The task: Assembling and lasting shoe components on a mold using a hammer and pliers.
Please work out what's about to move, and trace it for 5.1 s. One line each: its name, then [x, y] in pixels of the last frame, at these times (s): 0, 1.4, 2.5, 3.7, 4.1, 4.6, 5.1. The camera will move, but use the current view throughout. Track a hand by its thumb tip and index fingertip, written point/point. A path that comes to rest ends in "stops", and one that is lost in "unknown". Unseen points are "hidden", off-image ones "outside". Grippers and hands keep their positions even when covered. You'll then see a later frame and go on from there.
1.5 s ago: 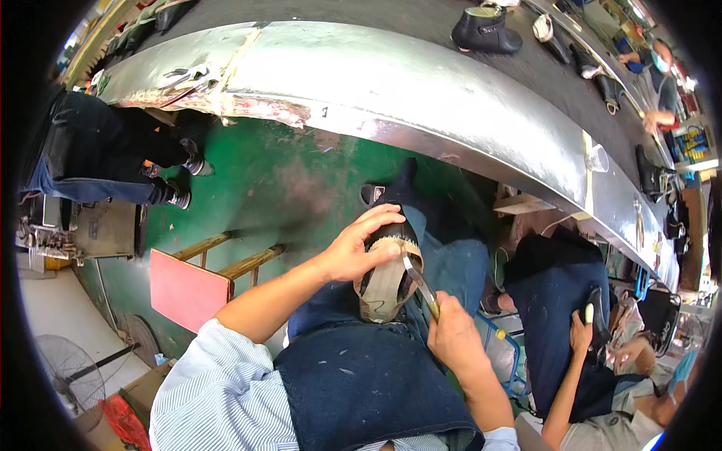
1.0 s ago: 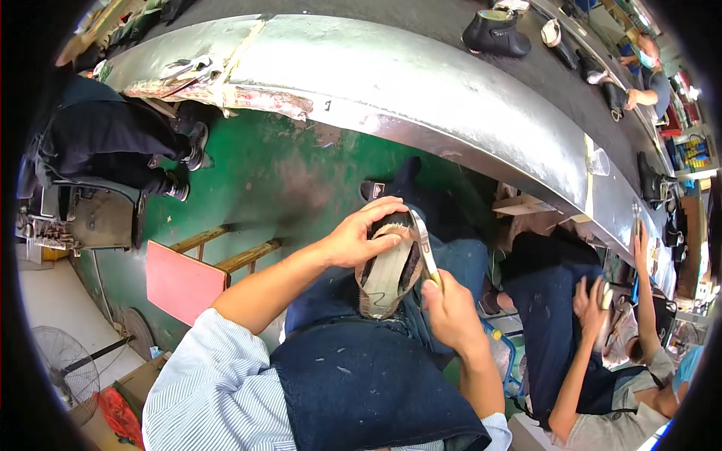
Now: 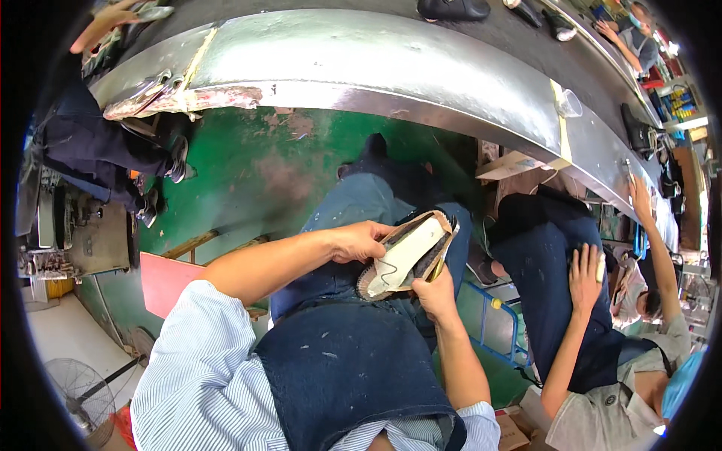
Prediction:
yellow-handled lasting pliers: [441, 255] [412, 261] [446, 218] [446, 278] [402, 243] [464, 284] [453, 300]
black ankle boot with side ornament: [406, 255] [410, 236] [412, 240] [393, 232] [394, 229] [420, 213] [359, 219]
left hand: [387, 259]/[407, 245] [389, 217]/[390, 229] [414, 247]/[426, 224] [365, 237]/[375, 215] [363, 237]/[374, 214] [440, 210]/[440, 174] [370, 120]/[390, 118]
right hand: [412, 271]/[420, 261] [409, 280]/[418, 269] [447, 238]/[448, 243] [440, 297]/[438, 297] [398, 269]/[399, 266] [459, 298]/[449, 295] [443, 319]/[447, 308]

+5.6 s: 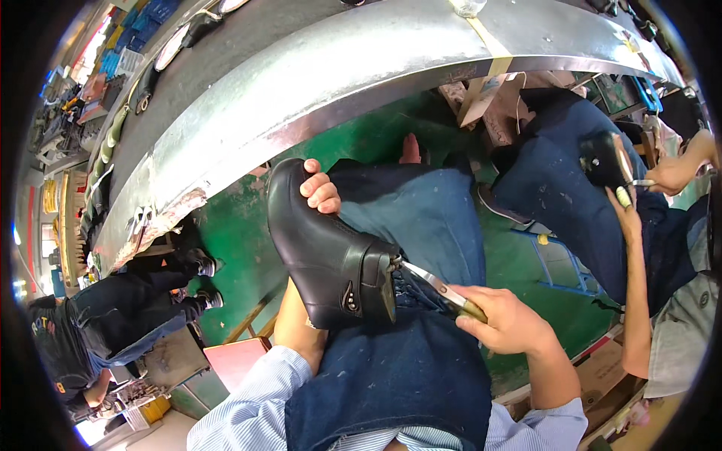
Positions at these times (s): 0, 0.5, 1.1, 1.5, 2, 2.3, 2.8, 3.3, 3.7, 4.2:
yellow-handled lasting pliers: [440, 289] [452, 308] [495, 281] [465, 268] [464, 250] [461, 247] [432, 249] [436, 210] [450, 216] [428, 182]
black ankle boot with side ornament: [331, 255] [345, 277] [396, 222] [433, 231] [442, 234] [441, 234] [414, 225] stops
left hand: [296, 173]/[308, 162] [290, 198]/[323, 194] [411, 163]/[412, 164] [412, 210]/[423, 209] [422, 212]/[430, 210] [420, 214]/[428, 212] [406, 221]/[399, 203] [411, 226]/[383, 195] [414, 224]/[414, 193] [415, 225]/[412, 193]
right hand: [460, 318]/[454, 287] [476, 338]/[466, 339] [492, 302]/[487, 295] [473, 297]/[473, 274] [475, 278]/[480, 257] [473, 274]/[477, 261] [429, 268]/[436, 263] [448, 237]/[453, 236] [460, 231]/[456, 237] [436, 192]/[451, 209]

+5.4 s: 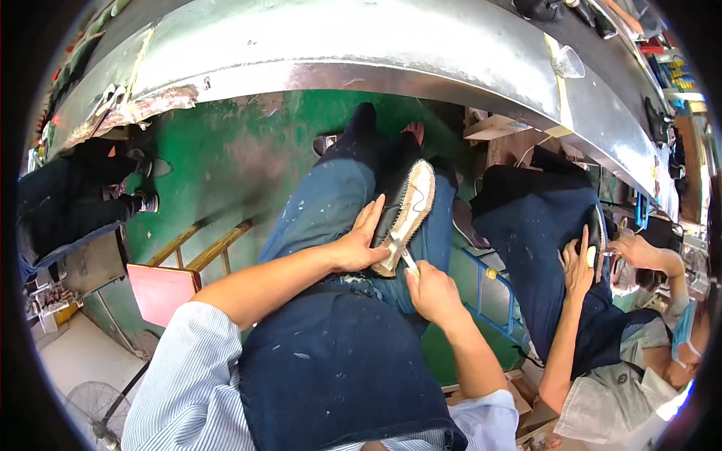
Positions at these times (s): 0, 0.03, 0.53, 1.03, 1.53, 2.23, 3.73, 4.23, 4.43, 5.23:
yellow-handled lasting pliers: [406, 257] [407, 256] [437, 268] [432, 240] [449, 202] hidden [433, 195] [406, 235] stops
black ankle boot with side ornament: [403, 216] [403, 217] [394, 212] outside outside stops
black strapped boot on a last: hidden hidden outside outside outside outside outside outside [293, 2] [271, 36]
left hand: [389, 256]/[380, 196] [388, 256]/[380, 195] [416, 192]/[407, 182] outside outside outside outside outside [224, 53]/[223, 25] outside
right hand: [419, 265]/[423, 265] [416, 270]/[423, 272] [441, 274]/[422, 278] [441, 246]/[421, 262] [460, 208]/[446, 228] [575, 267]/[564, 257] [452, 208]/[438, 217] [413, 246]/[390, 260] [405, 249]/[388, 255] [410, 245]/[389, 248]

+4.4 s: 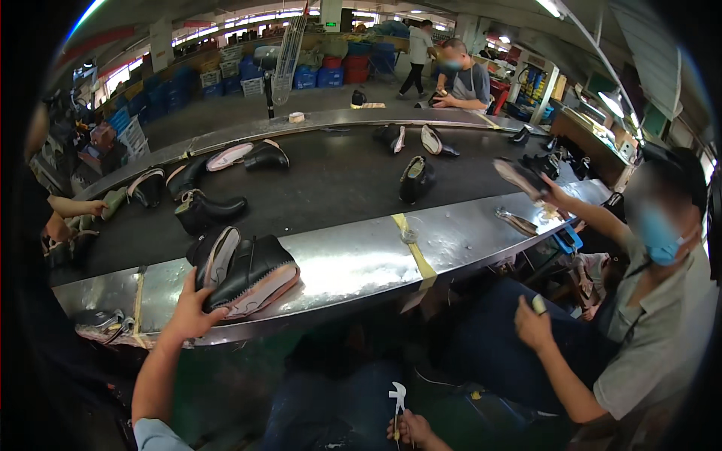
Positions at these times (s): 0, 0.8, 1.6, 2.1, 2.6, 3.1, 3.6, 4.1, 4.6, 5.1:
yellow-handled lasting pliers: [398, 410] [397, 407] [370, 418] [361, 402] [375, 405] [362, 378] [421, 404] [439, 413] [407, 395] [420, 398]
black strapped boot on a last: [257, 278] [256, 308] [325, 419] [323, 417] [325, 414] [337, 407] [380, 403] [379, 399] [390, 394] [399, 399]
black strapped boot on a last: [214, 255] [228, 272] stops
left hand: [225, 316]/[215, 292] [269, 281]/[271, 243] [328, 401]/[316, 372] [320, 400]/[315, 370] [326, 393]/[319, 369] [332, 420]/[313, 397] [371, 438]/[354, 400] [396, 355]/[389, 362] [373, 367]/[386, 377] [382, 379]/[390, 387]
right hand: [401, 413]/[391, 423] [402, 408]/[389, 418] [377, 439]/[371, 430] [369, 416]/[365, 405] [381, 428]/[386, 427] [355, 410]/[363, 393] [402, 420]/[402, 404] [438, 431]/[433, 422] [409, 414]/[402, 411] [424, 417]/[420, 417]

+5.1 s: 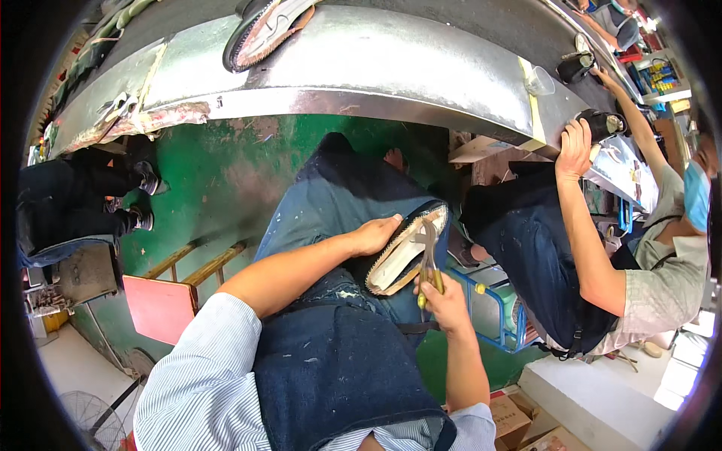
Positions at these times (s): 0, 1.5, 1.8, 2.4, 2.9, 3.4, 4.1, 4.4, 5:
yellow-handled lasting pliers: [429, 259] [421, 257] [420, 239] [426, 212] [421, 218] [409, 244] [429, 267] [457, 243] [426, 254]
black strapped boot on a last: [406, 248] [398, 235] [399, 232] [399, 238] [396, 235] [395, 234] [396, 219] [387, 238] [388, 241]
left hand: [397, 215]/[399, 228] [395, 235]/[383, 198] [396, 235]/[389, 195] [393, 234]/[406, 213] [395, 234]/[382, 199] [380, 264]/[373, 220] [406, 185]/[410, 195] [334, 202]/[380, 203] [377, 264]/[365, 219]
right hand: [423, 285]/[417, 281] [417, 284]/[410, 276] [421, 264]/[411, 261] [434, 226]/[428, 242] [423, 239]/[421, 246] [412, 262]/[419, 261] [431, 274]/[413, 278] [456, 242]/[436, 238] [413, 277]/[416, 272]

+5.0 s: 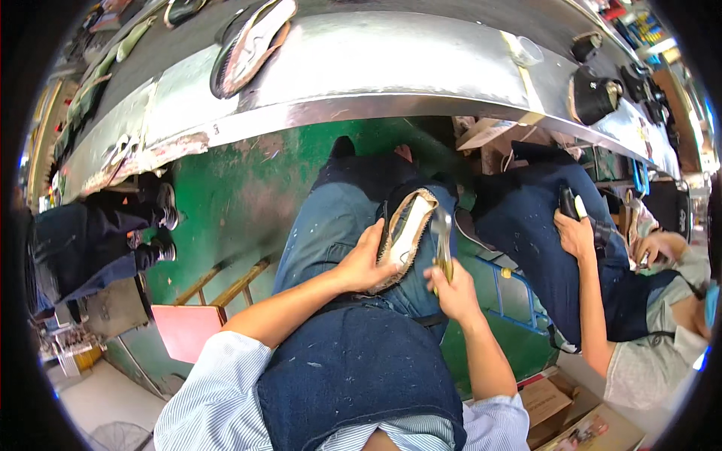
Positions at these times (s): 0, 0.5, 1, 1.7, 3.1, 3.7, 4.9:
yellow-handled lasting pliers: [442, 246] [423, 257] [403, 265] [434, 243] [420, 242] [462, 217] [447, 253]
black strapped boot on a last: [403, 238] [410, 233] [402, 224] [404, 224] [399, 236] [408, 236] [303, 36]
left hand: [395, 262]/[377, 220] [405, 267]/[380, 227] [377, 225]/[375, 216] [401, 249]/[407, 218] [388, 259]/[375, 225] [395, 259]/[387, 204] [272, 69]/[269, 41]
right hand: [432, 271]/[435, 265] [447, 281]/[451, 265] [406, 287]/[414, 272] [439, 259]/[443, 250] [424, 260]/[431, 271] [455, 223]/[439, 229] [439, 263]/[434, 266]

